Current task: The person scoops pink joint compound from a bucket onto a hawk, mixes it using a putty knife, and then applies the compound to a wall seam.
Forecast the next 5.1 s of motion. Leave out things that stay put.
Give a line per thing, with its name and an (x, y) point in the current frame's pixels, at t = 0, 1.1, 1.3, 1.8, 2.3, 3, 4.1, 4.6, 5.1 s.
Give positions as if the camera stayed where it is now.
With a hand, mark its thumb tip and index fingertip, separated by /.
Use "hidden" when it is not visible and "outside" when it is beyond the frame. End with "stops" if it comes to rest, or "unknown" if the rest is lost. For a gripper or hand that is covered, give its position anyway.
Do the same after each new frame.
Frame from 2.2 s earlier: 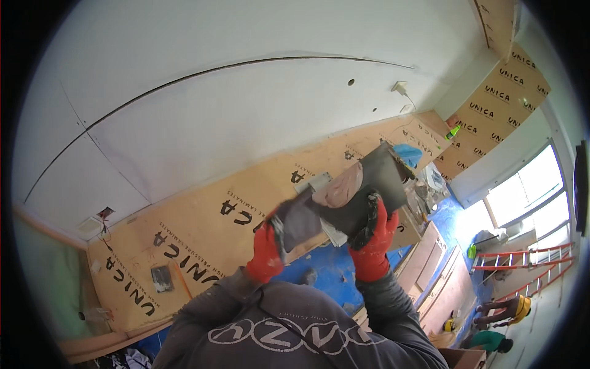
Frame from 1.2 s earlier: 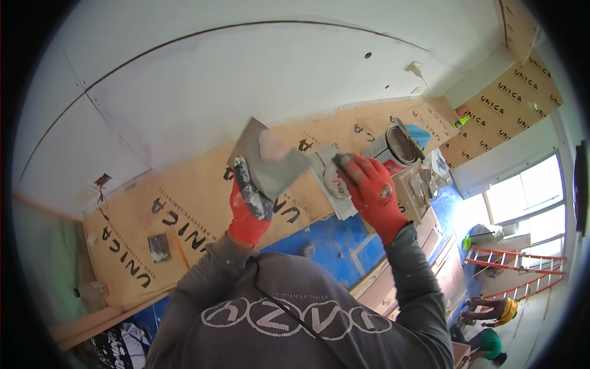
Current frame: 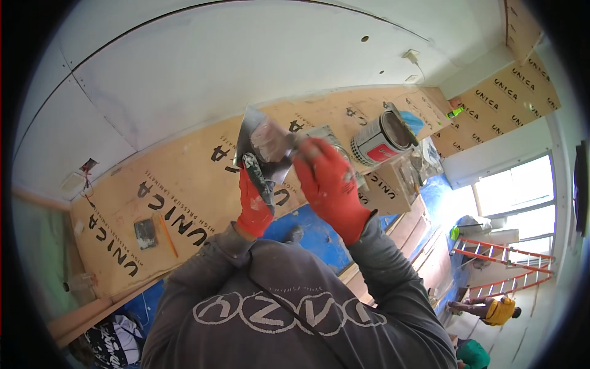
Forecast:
flat steel putty blade: (264, 145) (286, 156) (281, 152) (264, 141) (292, 142) (293, 155) (282, 149) (273, 145) (288, 164)
flat steel putty blade: (293, 148) (356, 149) (321, 195) (338, 169) (325, 165) (307, 193) (315, 153) (289, 162) (322, 166)
left hand: (270, 175)/(260, 146) (273, 174)/(257, 146) (267, 172)/(253, 149) (259, 168)/(237, 146) (282, 173)/(272, 141) (295, 194)/(279, 157) (278, 180)/(259, 152) (283, 182)/(269, 157) (288, 189)/(263, 154)
right hand: (300, 164)/(295, 147) (355, 173)/(360, 153) (337, 202)/(332, 181) (335, 194)/(342, 170) (326, 181)/(330, 161) (318, 210)/(302, 200) (313, 179)/(319, 155) (305, 180)/(304, 160) (330, 181)/(330, 161)

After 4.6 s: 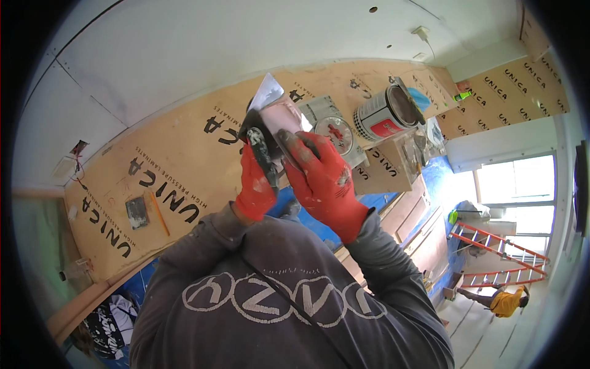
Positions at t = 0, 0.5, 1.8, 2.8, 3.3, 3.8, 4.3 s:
flat steel putty blade: (267, 115) (284, 136) (310, 122) (278, 155) (262, 119) (265, 121) (267, 129)
flat steel putty blade: (284, 134) (320, 139) (346, 146) (311, 156) (299, 128) (275, 144) (303, 130)
left hand: (278, 155)/(263, 129) (283, 163)/(256, 125) (287, 162)/(277, 121) (282, 186)/(256, 139) (264, 157)/(244, 133) (273, 165)/(252, 142) (274, 165)/(258, 139)
right hand: (302, 154)/(301, 131) (330, 157)/(330, 134) (345, 166)/(349, 142) (332, 176)/(309, 161) (299, 163)/(298, 135) (299, 157)/(299, 138) (303, 150)/(304, 123)

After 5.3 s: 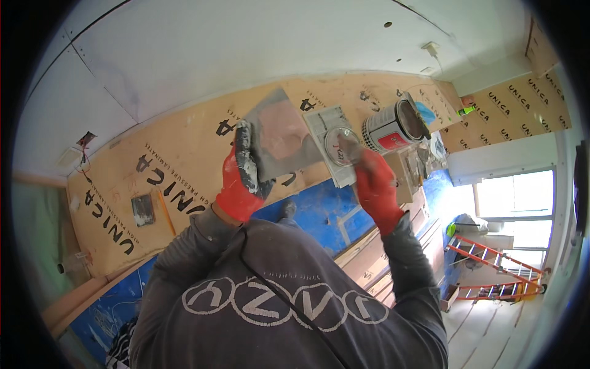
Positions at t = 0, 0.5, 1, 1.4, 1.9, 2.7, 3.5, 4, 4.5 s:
flat steel putty blade: (279, 135) (323, 136) (297, 107) (261, 106) (240, 136) (151, 89) (151, 121) (157, 121) (163, 120)
flat steel putty blade: (345, 148) (353, 144) (328, 143) (291, 143) (281, 136) (282, 105) (261, 76) (270, 81) (280, 103)
left hand: (273, 156)/(252, 128) (295, 162)/(294, 135) (270, 125)/(283, 119) (230, 128)/(247, 116) (225, 160)/(217, 121) (170, 119)/(125, 89) (171, 147)/(127, 118) (170, 148)/(133, 116) (172, 147)/(139, 114)
right hand: (352, 167)/(352, 148) (346, 161)/(358, 141) (341, 160)/(337, 152) (321, 157)/(297, 153) (309, 156)/(281, 139) (286, 112)/(285, 104) (267, 75)/(264, 75) (275, 78)/(266, 82) (285, 104)/(280, 104)

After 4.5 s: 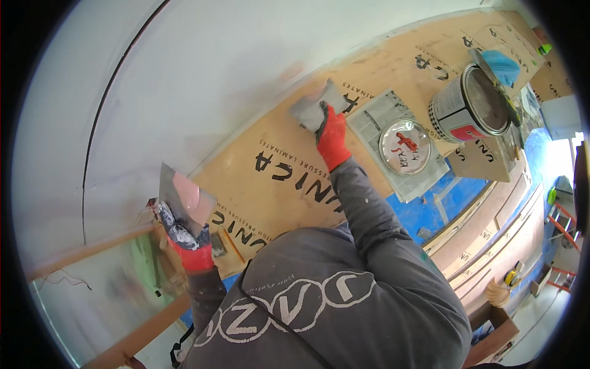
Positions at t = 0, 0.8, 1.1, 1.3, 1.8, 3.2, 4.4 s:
flat steel putty blade: (319, 106) (346, 73) (340, 67) (342, 62) (313, 32) (235, 32) (241, 7)
left hand: (203, 219)/(165, 204) (207, 211)/(168, 194) (205, 210)/(165, 194) (209, 212)/(167, 195) (207, 212)/(164, 197) (203, 206)/(165, 191) (203, 209)/(170, 196)
right hand: (325, 105)/(320, 105) (352, 65)/(348, 69) (345, 62)/(344, 66) (352, 59)/(350, 66) (326, 60)/(313, 28) (256, 49)/(228, 28) (272, 31)/(250, 3)

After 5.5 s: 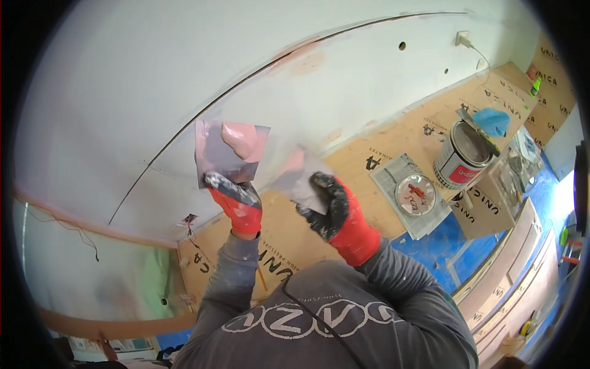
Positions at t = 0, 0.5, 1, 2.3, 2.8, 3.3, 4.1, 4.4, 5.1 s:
flat steel putty blade: (230, 152) (285, 160) (273, 196) (296, 188) (287, 192) (256, 179) (227, 165) (230, 175) (218, 179)
flat steel putty blade: (301, 181) (312, 149) (332, 49) (384, 31) (325, 39) (240, 102) (391, 19) (315, 39) (260, 180)
left hand: (245, 173)/(212, 173) (262, 188)/(265, 172) (257, 211)/(258, 199) (277, 195)/(278, 181) (268, 205)/(268, 193) (252, 194)/(241, 178) (233, 177)/(216, 160) (241, 190)/(213, 173) (218, 204)/(201, 192)
right hand: (302, 215)/(314, 180) (322, 167)/(331, 144) (344, 70)/(326, 51) (391, 51)/(389, 35) (334, 64)/(332, 52) (258, 124)/(251, 106) (389, 36)/(393, 25) (319, 60)/(321, 47) (266, 215)/(275, 172)

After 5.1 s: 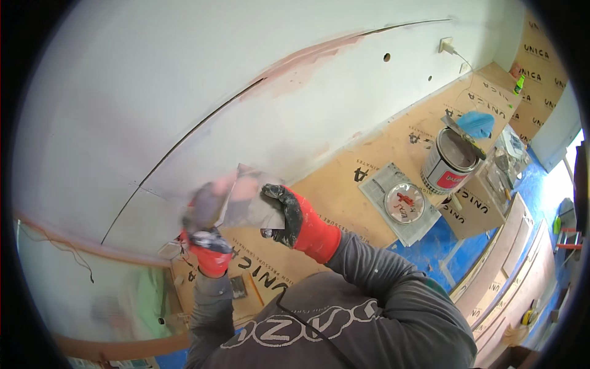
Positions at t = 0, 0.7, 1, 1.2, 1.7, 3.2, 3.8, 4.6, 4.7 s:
flat steel putty blade: (210, 198) (259, 211) (245, 219) (244, 220) (242, 220) (196, 200) (257, 214) (262, 211) (262, 210)
flat steel putty blade: (253, 199) (282, 94) (273, 94) (269, 108) (286, 91) (264, 202) (300, 80) (384, 35) (372, 41)
left hand: (212, 224)/(194, 212) (252, 228)/(254, 210) (236, 234)/(238, 218) (234, 235)/(235, 218) (230, 234)/(232, 219) (197, 219)/(176, 211) (252, 227)/(255, 212) stops
right hand: (261, 233)/(267, 191) (297, 113)/(272, 97) (288, 113)/(265, 97) (285, 127)/(264, 109) (302, 107)/(292, 86) (266, 224)/(259, 197) (311, 105)/(295, 82) (381, 44)/(385, 38) (370, 48)/(374, 47)

